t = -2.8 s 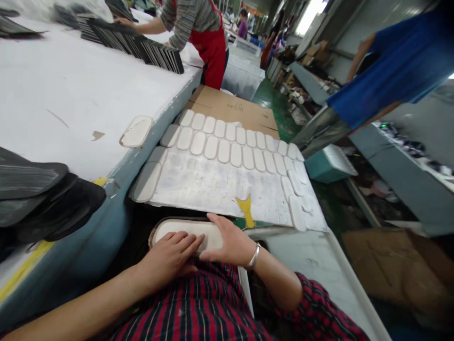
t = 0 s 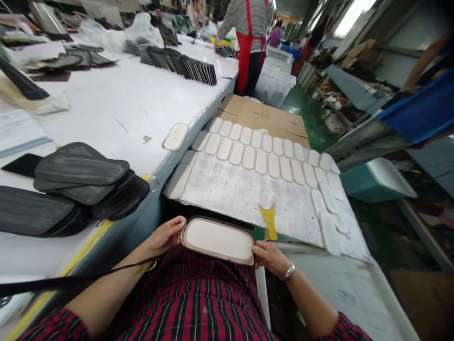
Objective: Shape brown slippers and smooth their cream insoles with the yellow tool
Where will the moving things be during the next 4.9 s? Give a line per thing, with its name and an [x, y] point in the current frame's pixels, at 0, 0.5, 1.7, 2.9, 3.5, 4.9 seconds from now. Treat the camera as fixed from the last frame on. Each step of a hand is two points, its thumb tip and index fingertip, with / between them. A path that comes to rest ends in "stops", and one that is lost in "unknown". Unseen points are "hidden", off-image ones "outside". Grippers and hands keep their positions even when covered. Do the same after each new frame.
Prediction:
left hand: [187, 223]/[184, 227] [196, 225]/[200, 207] [196, 226]/[206, 222] [233, 262]/[236, 261] [217, 269]/[232, 255] [228, 264]/[230, 261]
right hand: [253, 247]/[255, 255] [255, 236]/[252, 238] [202, 220]/[196, 223] [239, 262]/[236, 272] [240, 274]/[241, 261] [232, 265]/[236, 262]

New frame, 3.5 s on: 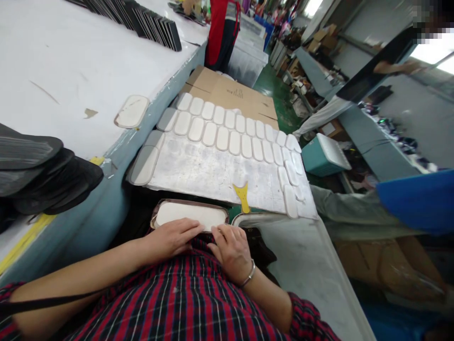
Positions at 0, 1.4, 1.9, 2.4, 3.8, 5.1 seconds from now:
left hand: [190, 245]/[204, 230] [201, 238]/[203, 235] [201, 239]/[205, 233] [203, 233]/[200, 237] [174, 230]/[177, 230] [160, 221]/[160, 198]
right hand: [212, 244]/[213, 233] [205, 238]/[209, 235] [214, 238]/[220, 236] [218, 226]/[223, 219] [202, 234]/[203, 245] [168, 221]/[161, 241]

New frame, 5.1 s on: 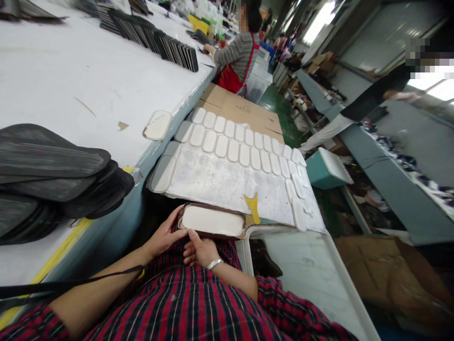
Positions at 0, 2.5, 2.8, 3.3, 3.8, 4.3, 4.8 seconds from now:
yellow forked tool: [253, 207] hidden [231, 208] [258, 225] [246, 227] [245, 225] [247, 230]
left hand: [186, 229]/[184, 206] [182, 210]/[192, 205] [184, 212]/[194, 207] [205, 221]/[205, 198] [234, 253]/[241, 213] [233, 251]/[238, 213] [234, 250]/[238, 219]

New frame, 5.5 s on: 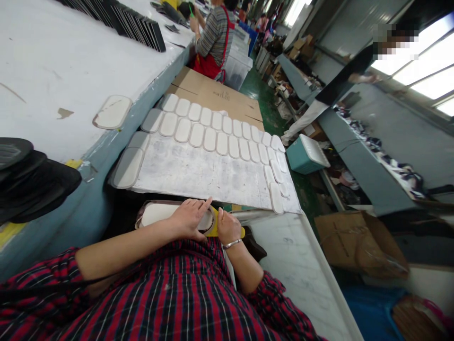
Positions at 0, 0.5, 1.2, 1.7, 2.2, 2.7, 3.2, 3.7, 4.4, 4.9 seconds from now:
brown slipper with cream insole: [175, 217] [180, 218] [177, 219] [177, 222] [181, 224] [176, 220] [176, 221] [179, 217] [183, 223] [178, 218]
yellow forked tool: [219, 224] [219, 214] [215, 208] [167, 201] [175, 204] [217, 212] [170, 250] [136, 248] [143, 251] [236, 198]
left hand: [204, 241]/[211, 200] [184, 226]/[181, 188] [130, 211]/[149, 202] [114, 206]/[150, 199] [139, 215]/[150, 206] [141, 204]/[155, 200] [119, 207]/[149, 200] [138, 187]/[166, 198] [177, 209]/[166, 208] [132, 214]/[140, 202]
right hand: [220, 210]/[220, 219] [218, 204]/[221, 211] [203, 196]/[210, 203] [138, 195]/[154, 196] [143, 204]/[158, 202] [204, 206]/[208, 212] [154, 248]/[156, 253] [137, 238]/[130, 242] [148, 240]/[145, 242] [240, 192]/[236, 194]

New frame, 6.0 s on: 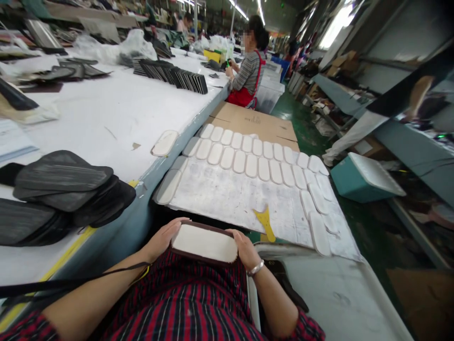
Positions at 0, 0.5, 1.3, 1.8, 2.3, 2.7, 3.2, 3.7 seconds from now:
brown slipper with cream insole: [204, 243] [205, 245] [208, 243] [208, 243] [196, 246] [202, 234] [202, 234] hidden
brown oval leather piece with dark gray backing: [64, 176] [64, 176] [61, 178] [54, 172] [121, 224] [184, 272] [202, 257] [206, 244]
left hand: [182, 222]/[191, 220] [194, 265]/[205, 226] [93, 186]/[91, 181] [30, 167]/[48, 174] unknown
right hand: [235, 230]/[225, 231] [205, 272]/[210, 227] [220, 259]/[225, 233] [223, 263]/[231, 234] [189, 266]/[213, 224] [222, 285]/[223, 239] [229, 261]/[228, 255] [236, 245]/[236, 251]

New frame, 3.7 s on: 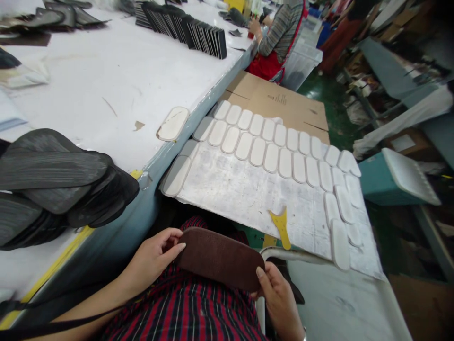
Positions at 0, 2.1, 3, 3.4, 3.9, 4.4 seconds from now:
left hand: [185, 243]/[185, 240] [186, 239]/[180, 235] [185, 242]/[181, 237] [186, 242]/[181, 232] [232, 289]/[238, 261] [240, 289]/[249, 265]
right hand: [257, 269]/[254, 271] [258, 263]/[258, 275] [256, 263]/[258, 277] [257, 265]/[259, 275] [259, 267]/[261, 280] [258, 271]/[262, 285]

